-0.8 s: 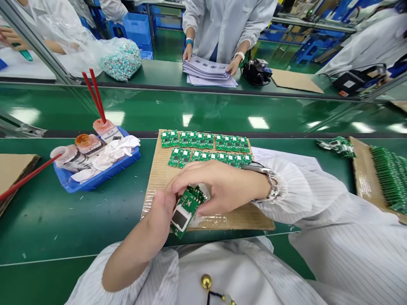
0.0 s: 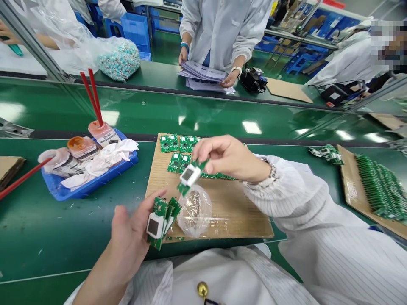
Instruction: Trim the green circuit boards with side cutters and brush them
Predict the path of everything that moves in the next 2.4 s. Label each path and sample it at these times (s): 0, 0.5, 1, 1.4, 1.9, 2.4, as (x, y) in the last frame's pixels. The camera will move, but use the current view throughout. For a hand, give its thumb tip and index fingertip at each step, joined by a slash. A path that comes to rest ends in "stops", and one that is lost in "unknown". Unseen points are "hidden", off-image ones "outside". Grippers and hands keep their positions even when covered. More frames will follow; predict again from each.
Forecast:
stack of green circuit boards: (162, 221) (153, 225) (152, 222) (163, 213) (186, 217) (201, 229)
green circuit board with small display: (191, 175) (163, 162) (163, 163) (166, 162) (170, 162) (170, 162)
left hand: (127, 195)/(166, 192) (119, 200)/(157, 199) (122, 199)/(158, 198) (130, 187)/(168, 181) (159, 196)/(188, 174) (181, 195)/(210, 196)
right hand: (200, 172)/(201, 163) (161, 154)/(166, 155) (167, 154)/(160, 154) (165, 185)/(154, 177) (195, 210)/(177, 199) (207, 229)/(194, 223)

